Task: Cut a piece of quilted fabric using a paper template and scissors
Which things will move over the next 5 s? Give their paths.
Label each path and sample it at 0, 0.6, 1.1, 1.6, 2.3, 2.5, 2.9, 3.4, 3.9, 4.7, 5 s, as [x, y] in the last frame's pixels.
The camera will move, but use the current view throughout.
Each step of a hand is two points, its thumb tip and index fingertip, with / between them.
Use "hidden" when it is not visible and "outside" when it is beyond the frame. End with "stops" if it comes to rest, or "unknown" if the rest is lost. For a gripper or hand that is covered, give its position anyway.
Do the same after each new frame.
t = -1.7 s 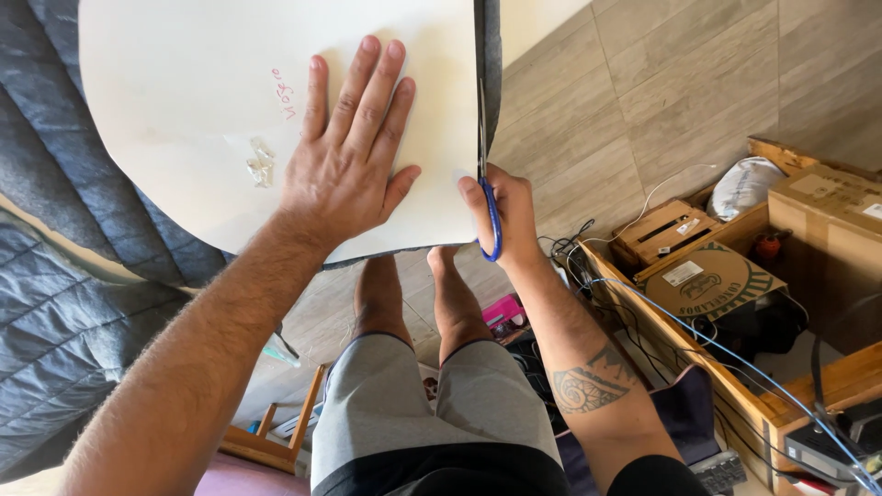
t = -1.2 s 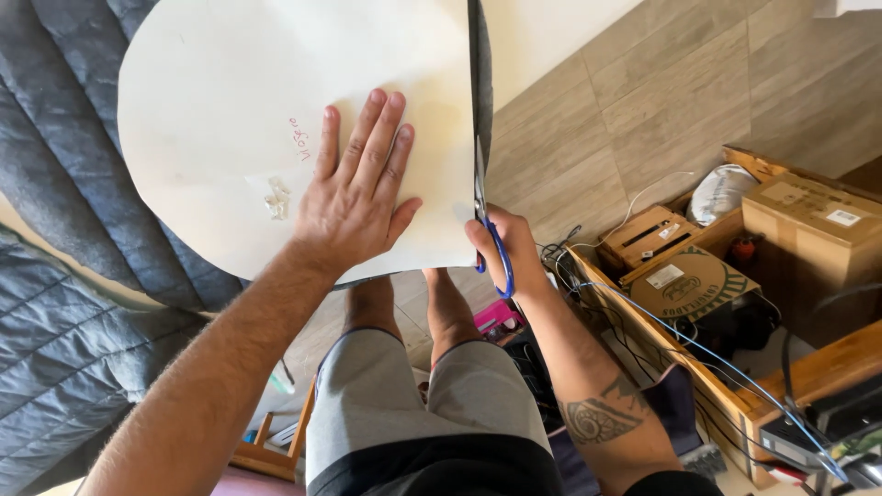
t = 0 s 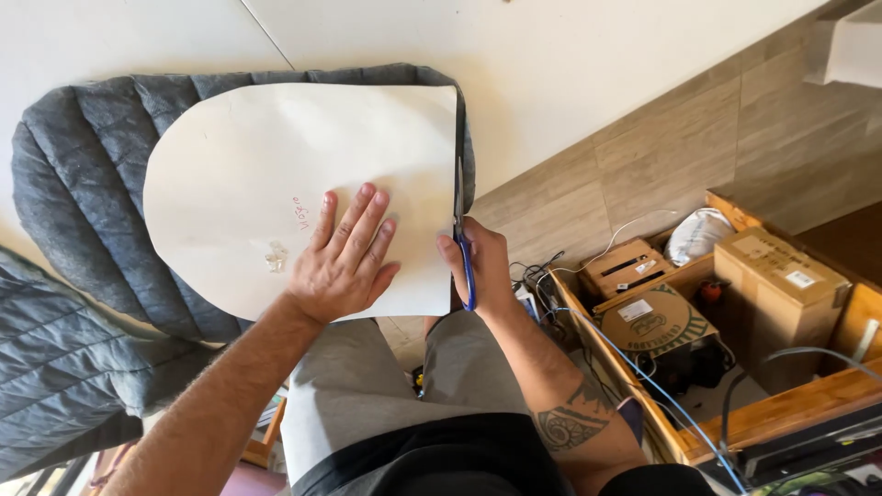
blue-handled scissors: [459, 229] [462, 222] [463, 219] [471, 218] [468, 215] [468, 212] [471, 218] [476, 210] [479, 197] [538, 38] [547, 42]
white arched paper template: [309, 200] [298, 193] [296, 194] [298, 194] [300, 184] [299, 189] [300, 195] [303, 197] [301, 199] [180, 151] [218, 182]
small grey quilted fabric piece: [248, 204] [234, 196] [223, 195] [229, 197] [240, 183] [239, 189] [234, 190] [238, 192] [237, 195] [116, 174] [153, 194]
long grey-green fabric strip: hidden hidden hidden hidden hidden hidden hidden [489, 157] [489, 157] [532, 30] [547, 12]
left hand: [403, 269]/[400, 218] [399, 268]/[396, 217] [398, 264]/[396, 214] [402, 261]/[398, 205] [451, 78]/[428, 66] [442, 92]/[422, 89] [444, 98]/[436, 80] [441, 102]/[436, 69] [436, 100]/[429, 65] [339, 116]/[298, 50] [386, 145]/[332, 55]
right hand: [439, 233]/[454, 256] [445, 233]/[457, 259] [444, 227]/[455, 255] [453, 229]/[464, 257] [447, 225]/[469, 252] [447, 231]/[475, 253] [448, 238]/[485, 256] [450, 223]/[482, 244] [454, 203]/[482, 231] [534, 54]/[553, 11] [507, 60]/[552, 7]

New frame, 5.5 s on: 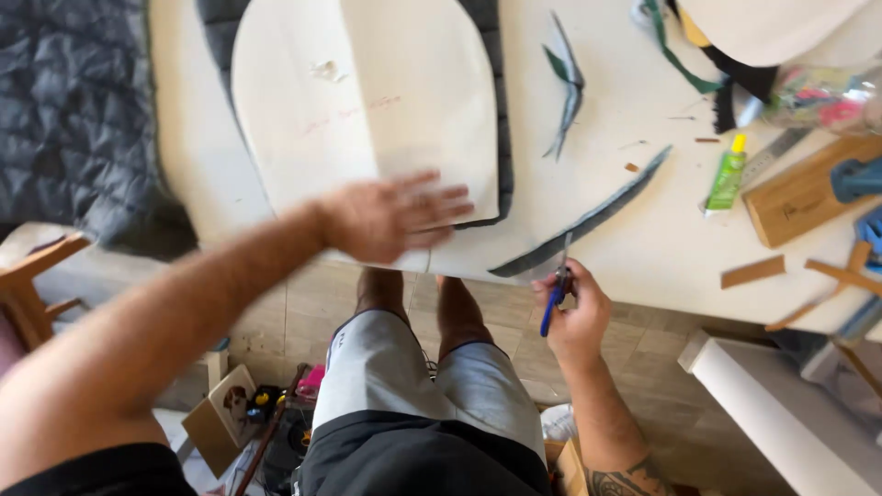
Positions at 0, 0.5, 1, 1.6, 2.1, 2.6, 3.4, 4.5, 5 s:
blue-handled scissors: [562, 276] [536, 181] [529, 189] [507, 176] [526, 178] [515, 178] [496, 295] [533, 154] [531, 151]
white arched paper template: [367, 103] [365, 101] [369, 91] [369, 91] [369, 91] [369, 91] [369, 91] [369, 91] [382, 89]
left hand: [412, 240]/[456, 235] [349, 244]/[295, 215] [381, 216]/[389, 200] [411, 217]/[404, 196] [463, 219]/[463, 196] [477, 225]/[471, 160] [452, 264]/[451, 245] [438, 217]/[440, 189] [458, 215]/[459, 189]
right hand: [534, 279]/[561, 262] [518, 199]/[539, 175] [505, 206]/[523, 182] [493, 196]/[512, 171] [511, 196]/[528, 169] [508, 196]/[524, 170] [483, 295]/[476, 287] [514, 175]/[539, 149] [512, 175]/[538, 146]

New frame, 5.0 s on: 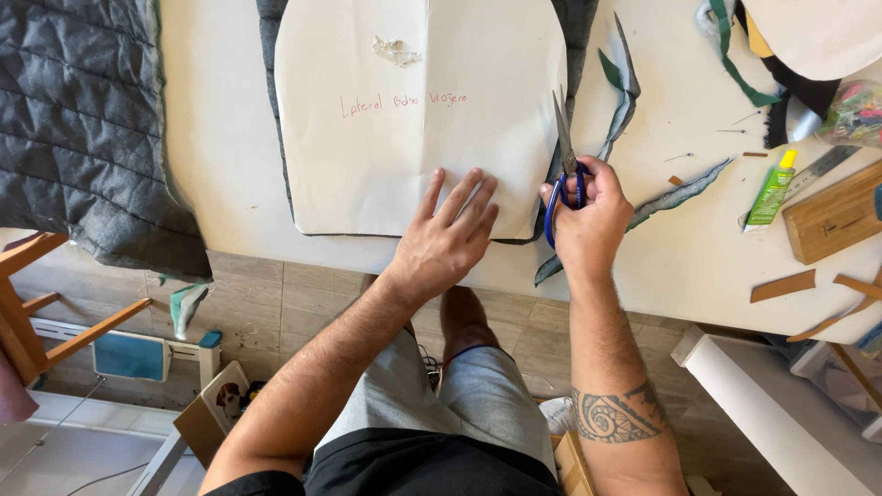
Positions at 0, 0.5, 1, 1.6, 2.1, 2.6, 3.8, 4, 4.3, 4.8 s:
blue-handled scissors: [569, 165] [587, 161] [588, 159] [581, 160] [581, 166] [582, 162] [527, 187] [546, 184] [539, 167] [509, 166]
white arched paper template: [422, 99] [424, 101] [425, 99] [416, 47] outside outside [399, 93] [399, 92] [397, 92] [392, 87]
small grey quilted fabric piece: [423, 77] [423, 77] [423, 77] [423, 77] [423, 77] [423, 77] [396, 113] [395, 112] [392, 109] [392, 104]
left hand: [492, 232]/[497, 208] [503, 235]/[512, 223] [500, 232]/[510, 223] [494, 207]/[509, 192] [512, 180]/[532, 163] [513, 172]/[526, 158] [324, 189]/[256, 156] [318, 190]/[259, 161] [317, 189]/[262, 165] [285, 188]/[246, 166]
right hand: [547, 189]/[577, 161] [557, 182]/[589, 160] [560, 182]/[591, 159] [553, 184]/[585, 161] [559, 182]/[585, 159] [553, 183]/[586, 161] [503, 197]/[535, 177] [517, 186]/[550, 170] [508, 177]/[546, 158] [469, 155]/[511, 141]

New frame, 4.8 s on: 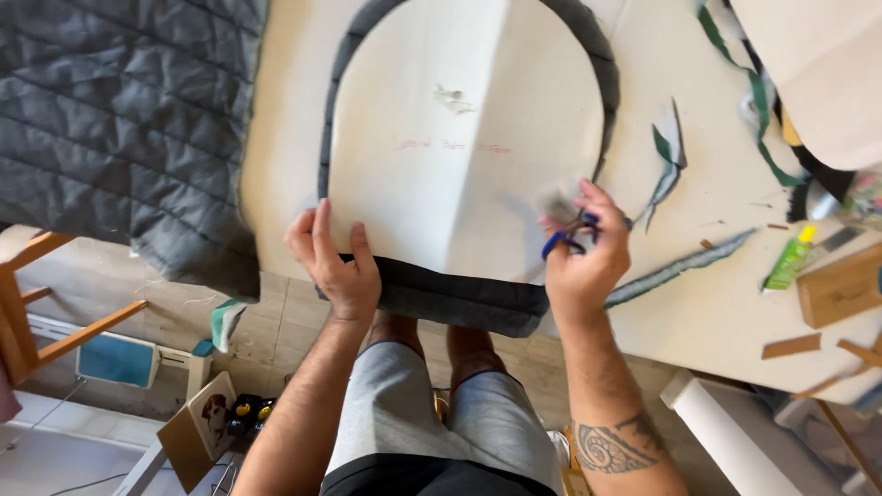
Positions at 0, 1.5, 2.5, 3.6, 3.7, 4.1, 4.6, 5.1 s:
blue-handled scissors: [572, 225] [498, 222] [585, 364] [648, 193] stops
white arched paper template: [466, 142] [468, 143] [463, 172] [461, 172] [461, 172] [461, 172] [461, 172] [452, 180]
small grey quilted fabric piece: [463, 157] [471, 164] [466, 188] [460, 185] [460, 185] [460, 185] [460, 185] [451, 190]
sewing pin: [712, 223] [712, 223] [712, 223] [719, 221] [720, 221] [727, 226] [540, 79] [534, 89]
left hand: [354, 224]/[323, 203] [475, 206]/[490, 183] [519, 246]/[541, 185] [530, 219]/[525, 154] [530, 218]/[526, 154] [528, 219]/[529, 153] [512, 192]/[520, 152] [501, 76]/[514, 53]
right hand: [536, 211]/[580, 204] [465, 225]/[497, 187] [561, 362]/[585, 344] [724, 233]/[739, 219] [717, 231]/[726, 217] [729, 223]/[732, 222] [559, 82]/[552, 89] [562, 88]/[548, 98]

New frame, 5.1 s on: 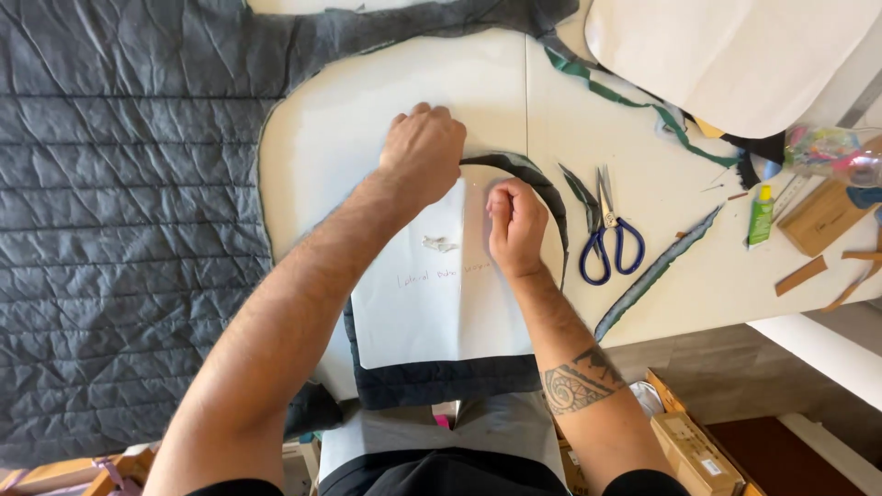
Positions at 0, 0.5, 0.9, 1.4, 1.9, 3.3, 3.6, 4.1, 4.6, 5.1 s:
sewing pin: [481, 190] [492, 171] [484, 178] [487, 173] [488, 180] [470, 186] stops
sewing pin: [715, 186] [715, 186] [715, 186] [715, 186] [715, 186] hidden [738, 182] [382, 230] [377, 220] [378, 220]
left hand: [451, 176]/[453, 156] [456, 187]/[462, 150] [447, 171]/[454, 150] [443, 168]/[483, 146] [438, 168]/[495, 145] [372, 260]/[338, 227] [370, 265]/[337, 231] [363, 257]/[334, 224] [361, 249]/[337, 225] [366, 254]/[343, 224]
right hand: [501, 190]/[494, 198] [501, 177]/[496, 183] [494, 181]/[490, 184] [497, 179]/[488, 180] [497, 182]/[490, 183] [734, 183]/[730, 173] [739, 184]/[738, 180] [386, 226]/[388, 228] [384, 217]/[386, 220] [375, 219]/[381, 225]

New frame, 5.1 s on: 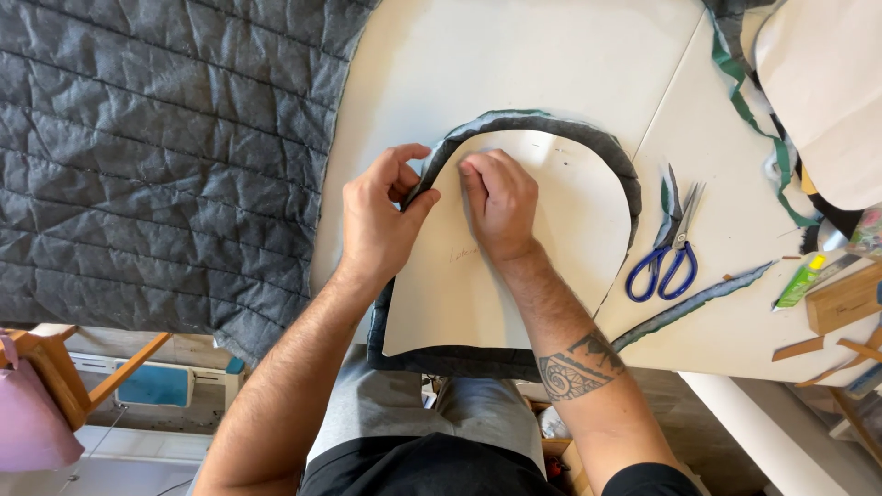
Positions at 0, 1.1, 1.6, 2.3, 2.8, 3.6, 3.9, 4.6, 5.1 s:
sewing pin: hidden hidden hidden hidden hidden [850, 255] [688, 331] [650, 271] [646, 270]
left hand: [431, 197]/[423, 153] [422, 194]/[420, 120] [423, 197]/[422, 121] [478, 214]/[470, 162] [614, 288]/[612, 274] [614, 186]/[608, 190] [627, 223]/[628, 225] [620, 214]/[617, 234] [609, 217]/[616, 233]
right hand: [464, 161]/[463, 169] [469, 161]/[465, 159] [461, 166]/[460, 165] [562, 308]/[553, 294] [794, 226]/[797, 228] [842, 262]/[833, 274] [698, 325]/[685, 340] [627, 272]/[618, 273] [620, 266]/[611, 269]

